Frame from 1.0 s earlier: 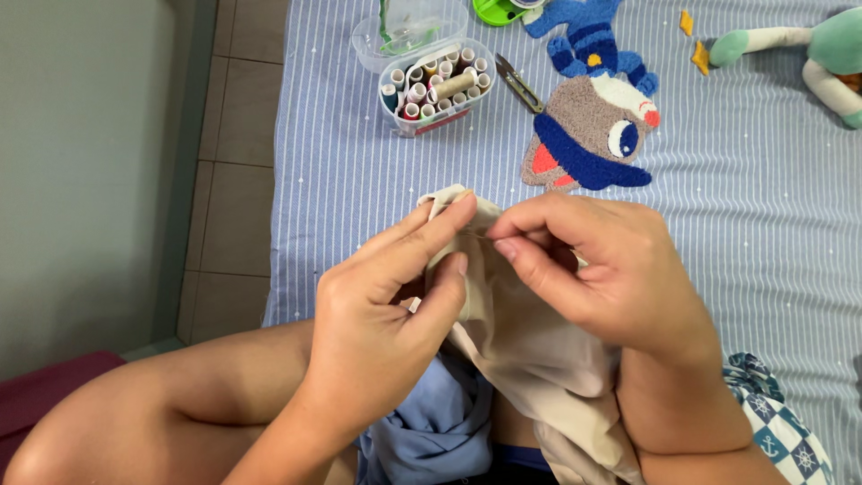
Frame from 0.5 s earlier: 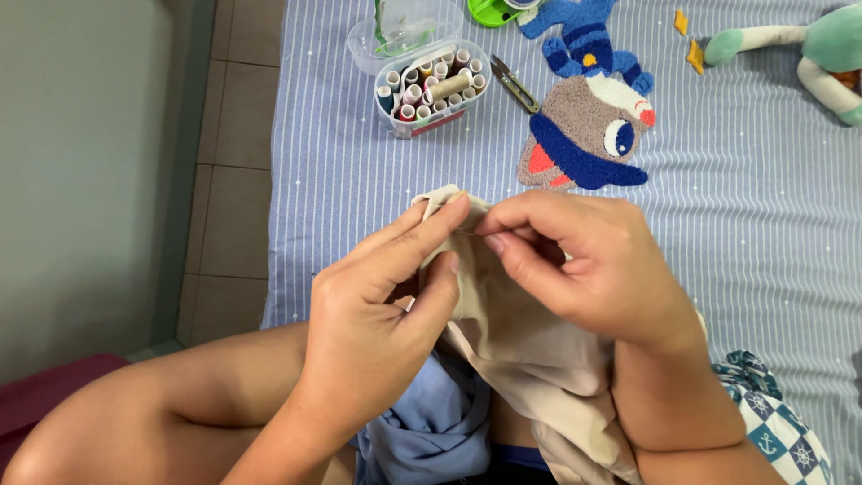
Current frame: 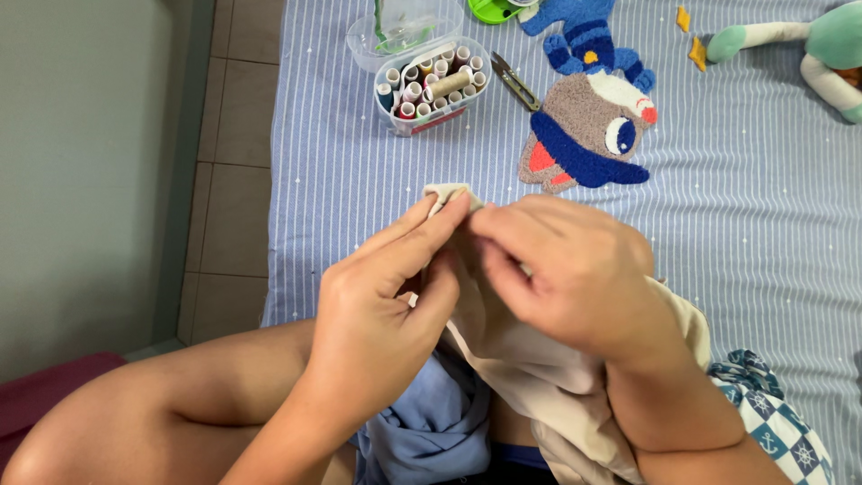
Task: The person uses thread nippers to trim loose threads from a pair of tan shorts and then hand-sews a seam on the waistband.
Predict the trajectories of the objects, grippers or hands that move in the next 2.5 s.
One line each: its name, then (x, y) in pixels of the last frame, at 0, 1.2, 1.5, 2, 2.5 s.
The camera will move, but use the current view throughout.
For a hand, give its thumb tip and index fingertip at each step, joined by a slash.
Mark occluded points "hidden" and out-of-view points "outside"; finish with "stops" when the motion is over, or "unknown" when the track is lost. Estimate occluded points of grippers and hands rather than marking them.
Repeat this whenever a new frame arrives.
tan shorts: (532, 361) (549, 365) (543, 367) (532, 343) (532, 349)
left hand: (445, 260)/(457, 196) (467, 326)/(522, 281) (464, 327)/(521, 289) (459, 303)/(495, 244) (464, 305)/(503, 251)
right hand: (485, 244)/(480, 226) (476, 243)/(459, 253) (459, 256)/(453, 266) (581, 51)/(576, 56) (661, 25)/(652, 28)

